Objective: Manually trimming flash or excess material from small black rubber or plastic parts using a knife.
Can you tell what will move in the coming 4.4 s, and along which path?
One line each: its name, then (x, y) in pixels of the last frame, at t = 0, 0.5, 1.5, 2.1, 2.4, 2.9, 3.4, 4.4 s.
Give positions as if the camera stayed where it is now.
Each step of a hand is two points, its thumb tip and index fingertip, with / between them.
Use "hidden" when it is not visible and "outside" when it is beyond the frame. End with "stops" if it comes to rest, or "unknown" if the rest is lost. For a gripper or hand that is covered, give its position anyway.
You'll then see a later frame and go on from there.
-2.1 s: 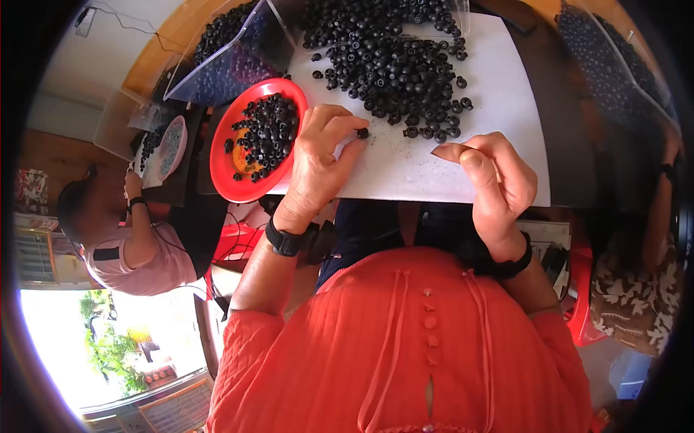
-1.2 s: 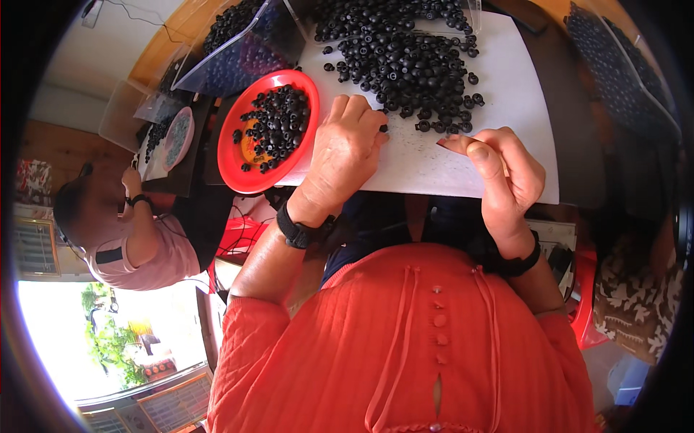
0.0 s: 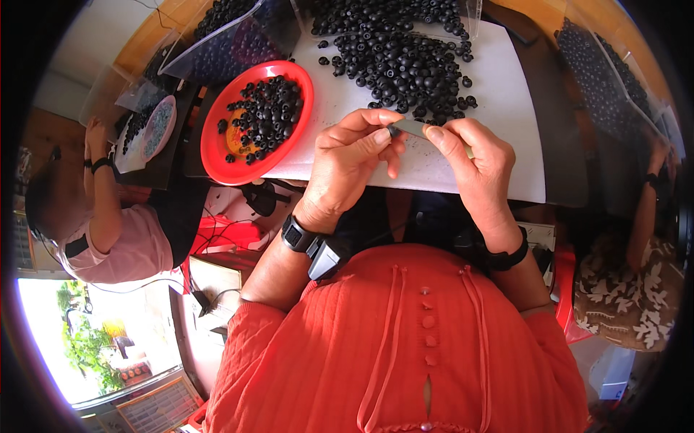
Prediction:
small trimming knife: (416, 129) (417, 128) (422, 132) (414, 135) (434, 135) (443, 135) (440, 138) (435, 136)
small black rubber part: (393, 130) (391, 130) (389, 131) (388, 130) (343, 121) hidden hidden hidden
small black rubber part: hidden hidden hidden hidden hidden (374, 105) (372, 123) (377, 127)
left hand: (384, 130)/(398, 115) (380, 131)/(395, 115) (380, 133)/(396, 117) (383, 132)/(395, 115) (339, 127)/(348, 106) (369, 106)/(368, 94) (360, 130)/(370, 121) (374, 129)/(374, 120)
right hand: (431, 128)/(445, 138) (430, 127)/(444, 138) (431, 134)/(444, 144) (429, 131)/(445, 145) (448, 135)/(456, 141) (455, 136)/(462, 141) (454, 138)/(460, 142) (446, 137)/(456, 142)

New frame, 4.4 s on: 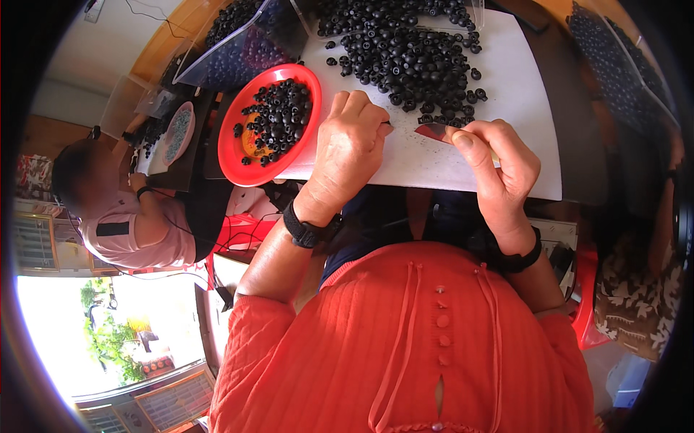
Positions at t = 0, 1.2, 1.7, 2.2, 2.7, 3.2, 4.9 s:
small trimming knife: (441, 132) (435, 128) (427, 128) (430, 125) (427, 128) (425, 130) (462, 123)
small black rubber part: (387, 124) (388, 122) (391, 125) (401, 128) (396, 129) (395, 130) hidden
left hand: (384, 126)/(384, 118) (379, 125)/(379, 116) (375, 117)/(399, 114) (390, 130)/(405, 116) (388, 132)/(402, 113) (388, 132)/(404, 114) (423, 123)/(428, 107)
right hand: (453, 132)/(464, 137) (450, 129)/(461, 135) (441, 127)/(455, 134) (444, 123)/(458, 133) (440, 126)/(455, 136) (436, 128)/(455, 140) (478, 128)/(478, 132)

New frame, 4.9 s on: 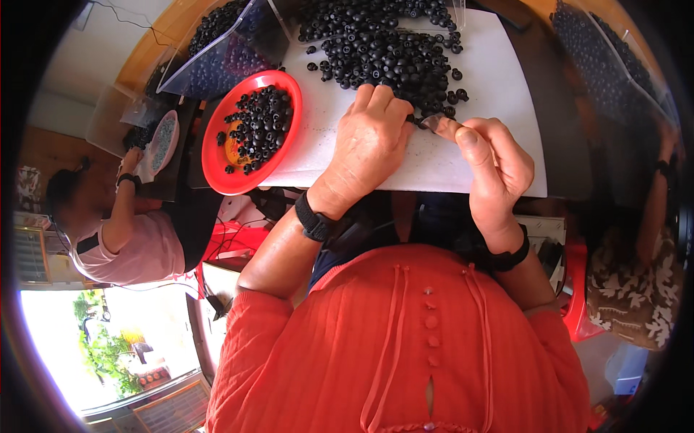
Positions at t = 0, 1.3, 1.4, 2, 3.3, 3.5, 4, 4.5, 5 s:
small trimming knife: (442, 126) (409, 130) (409, 130) (408, 133) (407, 133) (406, 133) (404, 136) (414, 129) (444, 133)
small black rubber part: (411, 118) (378, 127) (378, 126) (380, 127) (376, 137) (375, 136) (376, 139) (372, 134) hidden
left hand: (404, 126)/(409, 110) (369, 132)/(380, 114) (369, 132)/(380, 114) (368, 132)/(382, 113) (369, 141)/(383, 120) (369, 141)/(382, 121) (369, 141)/(379, 125) (366, 137)/(378, 119) (249, 117)/(251, 100)
right hand: (458, 129)/(459, 133) (423, 127)/(438, 136) (423, 128)/(437, 136) (421, 129)/(437, 139) (420, 130)/(435, 137) (420, 130)/(436, 138) (417, 133)/(436, 141) (427, 127)/(439, 135) (458, 132)/(459, 135)

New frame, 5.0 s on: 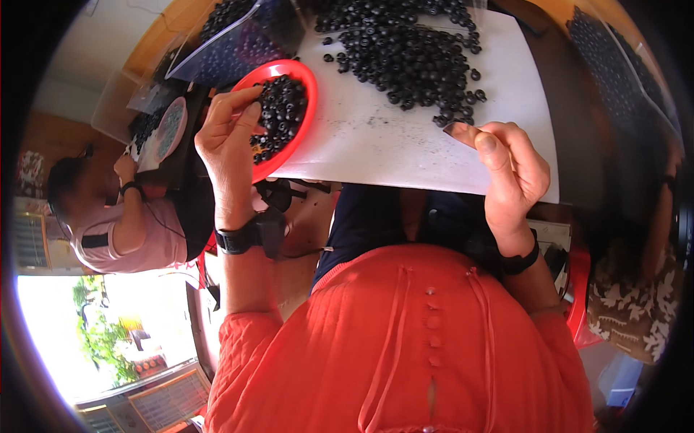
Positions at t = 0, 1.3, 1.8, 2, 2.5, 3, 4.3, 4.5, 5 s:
small trimming knife: (463, 133) (480, 133) (463, 114) (445, 115) (435, 116) (438, 119) (431, 124) (430, 125) (444, 119)
small black rubber part: hidden (426, 129) (412, 119) (413, 115) (408, 120) (406, 120) (406, 127) (407, 128) (402, 123)
left hand: (262, 104)/(266, 87) (423, 139)/(426, 126) (405, 123)/(414, 116) (401, 118)/(411, 106) (397, 123)/(406, 106) stops
right hand: (478, 133)/(477, 136) (493, 136)/(487, 135) (477, 124)/(478, 119) (459, 120)/(461, 116) (449, 120)/(454, 121) (450, 121)/(459, 129) (442, 125)/(458, 137) (440, 126)/(458, 138) (460, 122)/(464, 128)

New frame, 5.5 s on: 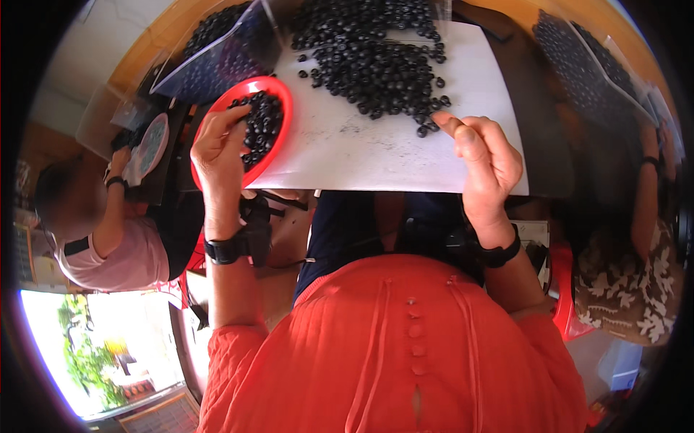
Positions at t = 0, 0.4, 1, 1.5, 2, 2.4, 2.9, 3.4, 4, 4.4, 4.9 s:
small trimming knife: (447, 121) (461, 129) (454, 136) (452, 143) (487, 175) (498, 186) (406, 120) (412, 114) (397, 124) (396, 125) (395, 129)
small black rubber part: (422, 132) (422, 132) (422, 132) (391, 130) (381, 134) (371, 138) (358, 143) (360, 127) (363, 133) stops
left hand: (248, 126)/(252, 111) (405, 137)/(401, 127) (375, 145)/(381, 132) (389, 129)/(384, 123) (382, 123)/(376, 119) (372, 128)/(367, 123) (360, 133)/(367, 123) (363, 124)/(375, 111) (364, 134)/(377, 120) (367, 134)/(383, 117) (368, 137)/(385, 118)
right hand: (458, 126)/(454, 130) (471, 129)/(465, 135) (462, 138)/(459, 138) (473, 157)/(473, 143) (504, 207)/(495, 178) (517, 204)/(505, 181) (410, 128)/(425, 132) (414, 122)/(428, 126) (403, 125)/(425, 138) (403, 127)/(429, 143) (400, 134)/(426, 145)

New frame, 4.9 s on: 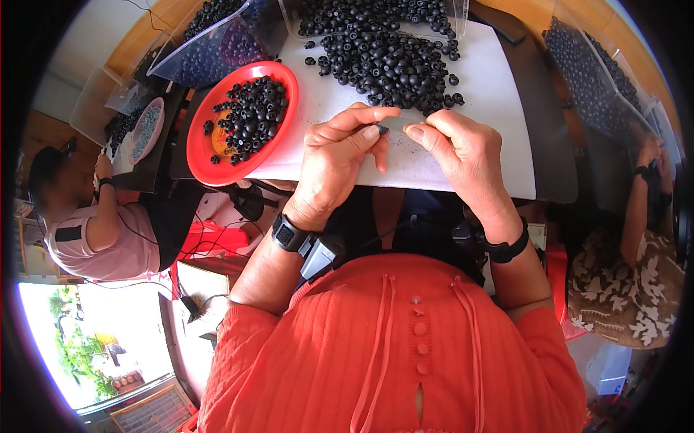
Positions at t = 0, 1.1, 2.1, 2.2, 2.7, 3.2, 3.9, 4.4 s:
small trimming knife: (404, 123) (430, 116) (516, 119) (515, 119) (504, 121) (439, 115) (407, 117) (406, 121)
small black rubber part: (382, 130) (325, 116) hidden hidden hidden hidden hidden hidden
small black rubber part: hidden hidden (443, 121) (443, 120) (400, 134) (388, 124) stops
left hand: (377, 130)/(394, 111) (321, 120)/(334, 101) (429, 128)/(444, 116) (430, 125)/(443, 114) (395, 139)/(400, 128) (387, 131)/(394, 121) (374, 126)/(385, 114) (375, 128)/(389, 112)
right hand: (410, 128)/(434, 141) (439, 121)/(445, 126) (520, 126)/(508, 125) (518, 127)/(510, 124) (510, 131)/(502, 126) (449, 121)/(454, 129) (416, 122)/(435, 137) (415, 126)/(436, 139)

